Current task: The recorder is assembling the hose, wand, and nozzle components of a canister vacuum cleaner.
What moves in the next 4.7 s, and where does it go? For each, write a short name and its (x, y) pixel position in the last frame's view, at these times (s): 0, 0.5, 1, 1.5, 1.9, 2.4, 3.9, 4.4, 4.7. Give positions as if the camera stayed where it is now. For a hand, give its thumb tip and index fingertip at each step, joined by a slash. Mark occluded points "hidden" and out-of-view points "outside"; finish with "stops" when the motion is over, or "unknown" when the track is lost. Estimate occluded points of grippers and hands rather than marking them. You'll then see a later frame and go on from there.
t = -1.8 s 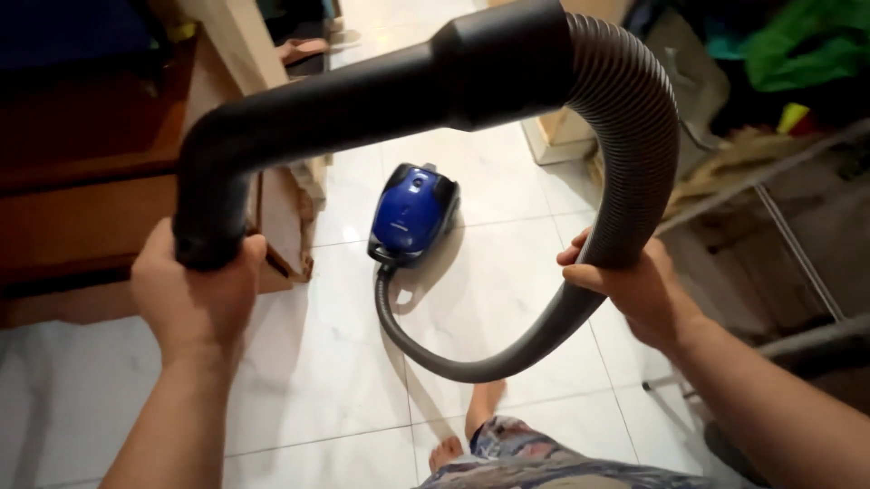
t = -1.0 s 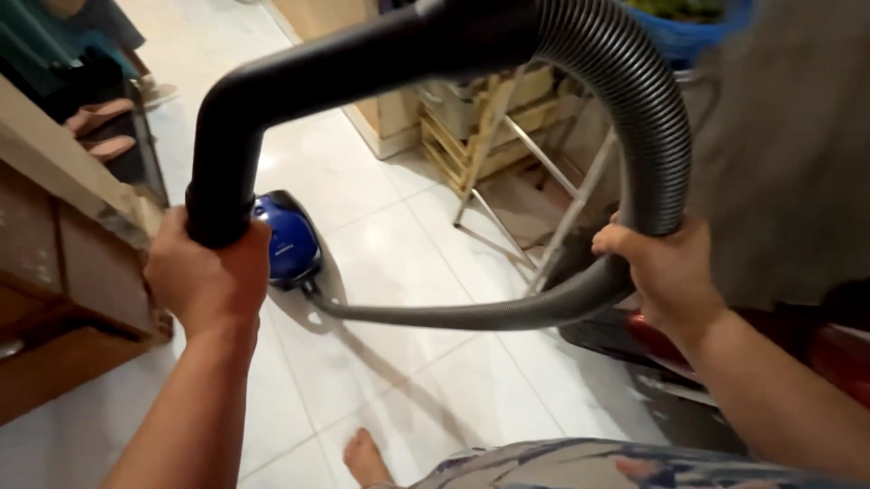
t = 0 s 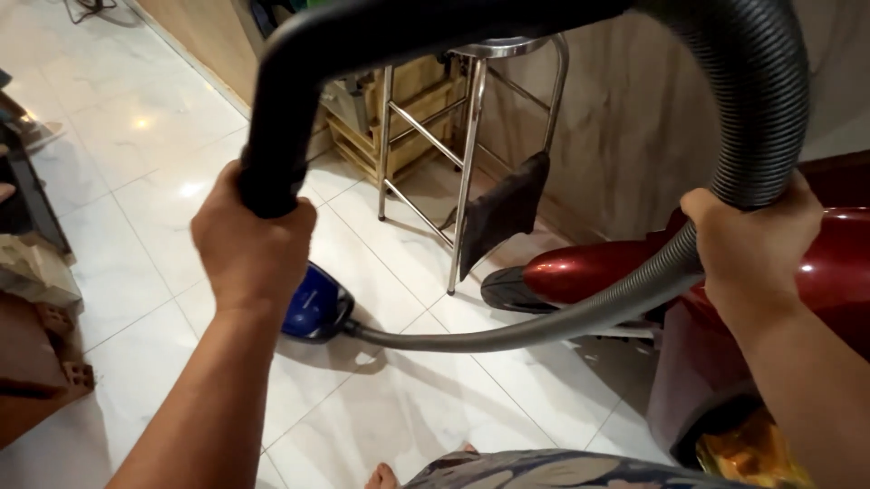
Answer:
black vacuum handle with hose, wand and floor nozzle: (401, 24) (477, 62) (467, 88) (325, 235) (348, 210) (250, 253) (307, 195) (402, 161) (467, 170)
blue and black vacuum canister: (307, 302) (265, 307) (265, 307) (265, 307) (265, 307) (265, 307) (265, 307) (282, 299) (294, 281)
left hand: (294, 198)/(268, 171) (341, 195)/(320, 151) (333, 200)/(311, 163) (264, 254)/(220, 226) (266, 248)/(220, 228) (207, 257)/(159, 236) (229, 176)/(207, 173) (335, 143)/(310, 140) (390, 150)/(362, 141)
right hand: (694, 197)/(721, 182) (690, 151)/(724, 135) (665, 192)/(713, 173) (502, 368)/(470, 286) (577, 345)/(542, 293) (423, 356)/(400, 293) (533, 316)/(505, 268) (604, 300)/(583, 262) (680, 332)/(650, 280)

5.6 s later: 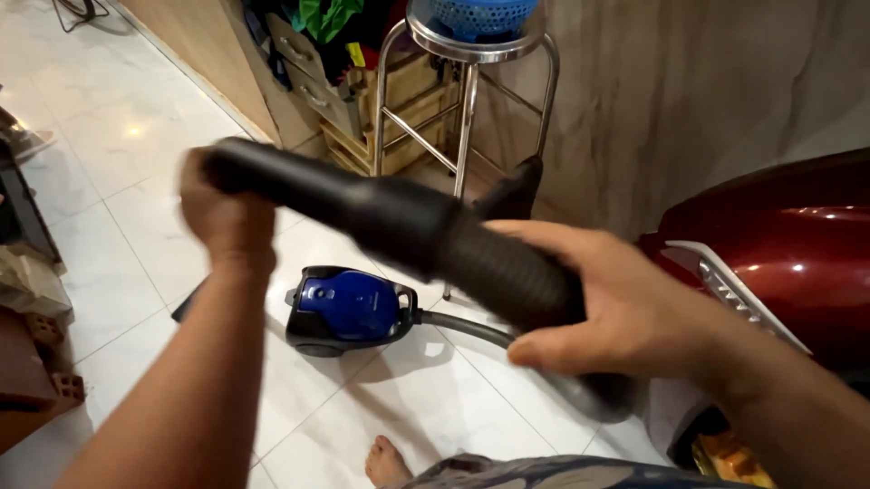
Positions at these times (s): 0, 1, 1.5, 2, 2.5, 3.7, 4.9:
black vacuum handle with hose, wand and floor nozzle: (310, 187) (172, 191) (140, 230) (100, 235) (72, 199) (151, 256) (126, 234)
left hand: (265, 163)/(245, 156) (153, 153)/(143, 155) (162, 226)/(106, 191) (143, 204)/(51, 179) (151, 180)/(31, 145) (160, 252)/(106, 208) (160, 234)/(85, 180)
right hand: (528, 350)/(488, 259) (469, 435)/(426, 380) (379, 402)/(355, 353) (353, 419)/(335, 376) (390, 385)/(354, 351) (353, 386)/(329, 357) (382, 403)/(348, 367)

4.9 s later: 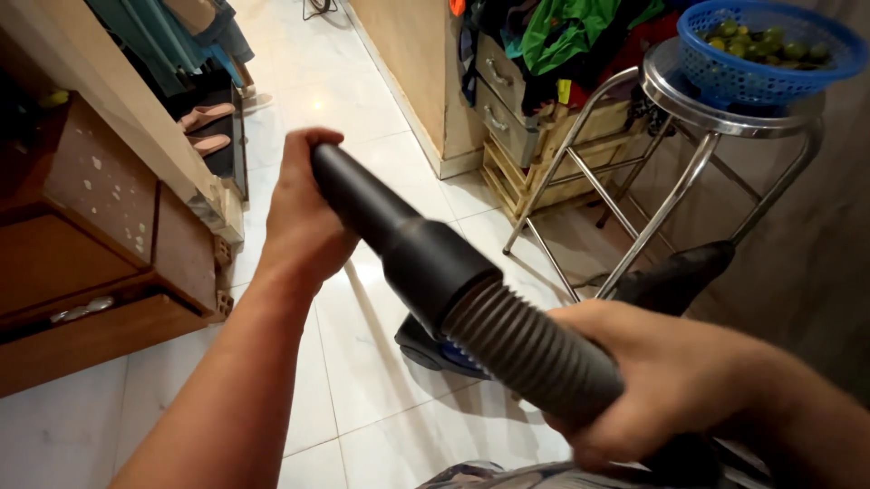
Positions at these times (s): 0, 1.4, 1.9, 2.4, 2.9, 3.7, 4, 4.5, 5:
black vacuum handle with hose, wand and floor nozzle: (367, 201) (391, 160) (387, 134) (395, 86) (380, 155) (338, 161) (306, 127) (250, 61) (340, 159)
left hand: (371, 203)/(335, 142) (390, 168)/(349, 106) (355, 121)/(365, 133) (356, 8)/(318, 27) (360, 103)/(322, 111) (316, 107)/(304, 117) (283, 72)/(289, 91) outside (351, 127)/(352, 149)
right hand: (583, 460)/(529, 396) (585, 363)/(545, 300) (550, 307)/(511, 233) (661, 308)/(591, 214) (594, 339)/(514, 255) (551, 357)/(490, 262) (540, 331)/(495, 253) (550, 326)/(514, 223) (504, 333)/(493, 276)

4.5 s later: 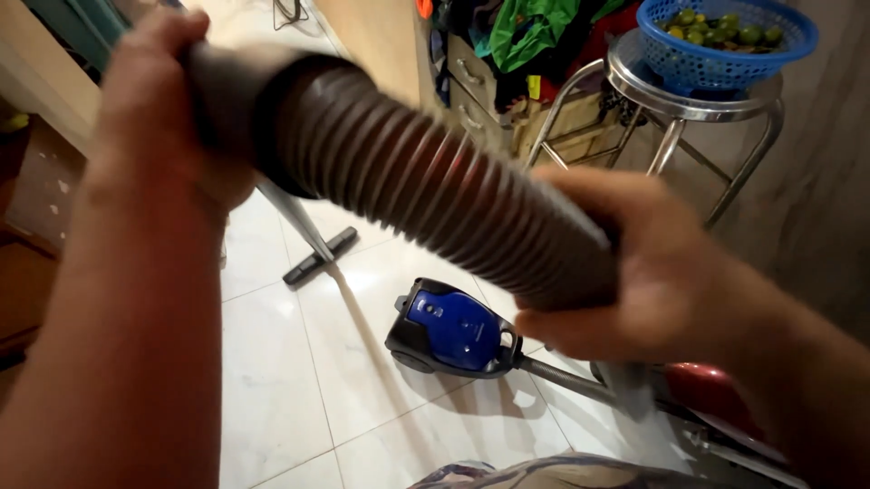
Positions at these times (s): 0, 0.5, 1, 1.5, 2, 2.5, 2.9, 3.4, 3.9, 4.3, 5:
black vacuum handle with hose, wand and floor nozzle: (211, 95) (313, 183) (306, 141) (317, 144) (357, 158) (408, 177) (447, 212) (478, 240) (445, 207) (482, 157) (396, 112)
left hand: (197, 8)/(231, 24) (323, 149)/(326, 171) (330, 107)/(332, 133) (352, 110)/(353, 139) (382, 124)/(377, 146) (446, 147)/(441, 169) (498, 196)/(496, 218) (475, 200)/(392, 193) (432, 173)/(376, 169) (471, 124)/(415, 125) (413, 106)/(355, 84)
right hand: (529, 343)/(488, 241) (487, 349)/(473, 291) (489, 293)/(475, 260) (551, 316)/(523, 266) (566, 329)/(524, 276) (598, 344)/(559, 285) (511, 314)/(512, 262) (545, 330)/(535, 255) (506, 273)/(492, 210) (538, 222)/(539, 168) (418, 166)/(437, 139)

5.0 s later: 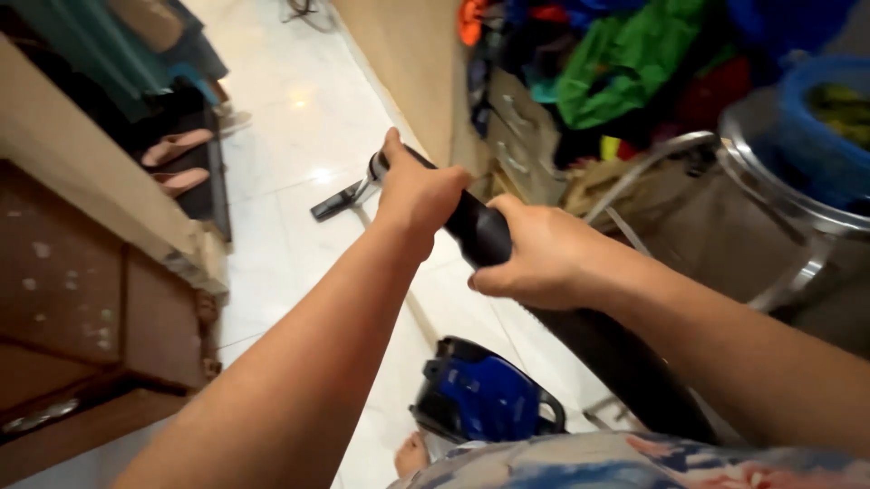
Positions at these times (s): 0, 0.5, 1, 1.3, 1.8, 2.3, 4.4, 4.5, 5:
black vacuum handle with hose, wand and floor nozzle: (438, 190) (387, 158) (407, 174) (427, 196) (532, 244) (530, 252) outside outside outside
left hand: (460, 178)/(379, 137) (432, 142)/(358, 149) (447, 157)/(347, 168) (464, 178)/(363, 183) (515, 190)/(425, 188) (520, 199)/(432, 186) outside outside outside
right hand: (474, 287)/(494, 231) (437, 263)/(449, 199) (460, 278)/(459, 210) (497, 308)/(488, 231) (634, 380)/(592, 270) (631, 391)/(598, 279) (812, 426)/(654, 328) outside/(506, 397) outside/(423, 455)

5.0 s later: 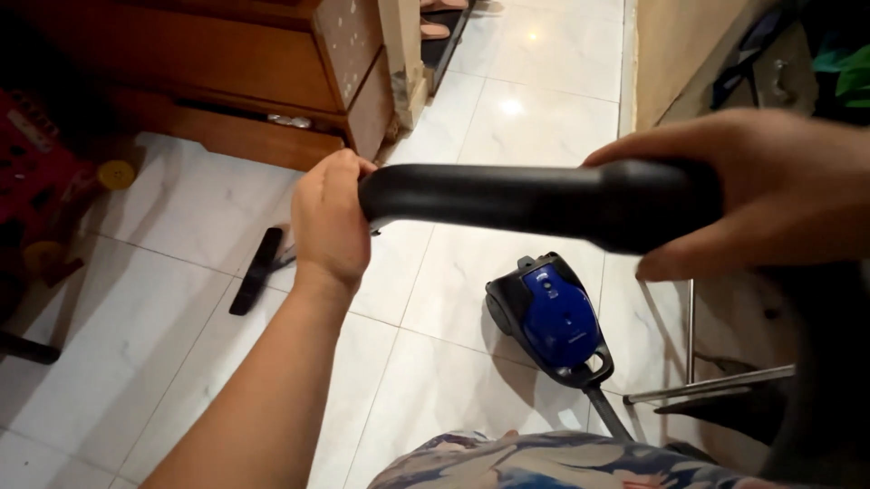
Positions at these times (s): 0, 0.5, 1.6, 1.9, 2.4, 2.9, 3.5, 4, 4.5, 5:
black vacuum handle with hose, wand and floor nozzle: (483, 197) (402, 258) (382, 472) (381, 468) outside (235, 443) (347, 436) (248, 440) (264, 399) (375, 418)
left hand: (350, 158)/(376, 185) (303, 211)/(330, 225) (186, 418)/(242, 407) (289, 441)/(276, 402) (242, 469)/(229, 446) (199, 400)/(189, 375) (249, 431)/(248, 381) (217, 409)/(207, 368) (224, 373)/(221, 327) (271, 434)/(281, 376)
right hand: (637, 282)/(597, 180) (503, 344)/(481, 271) outside/(462, 445) outside outside outside/(293, 483) outside/(462, 472) outside/(306, 485) outside outside

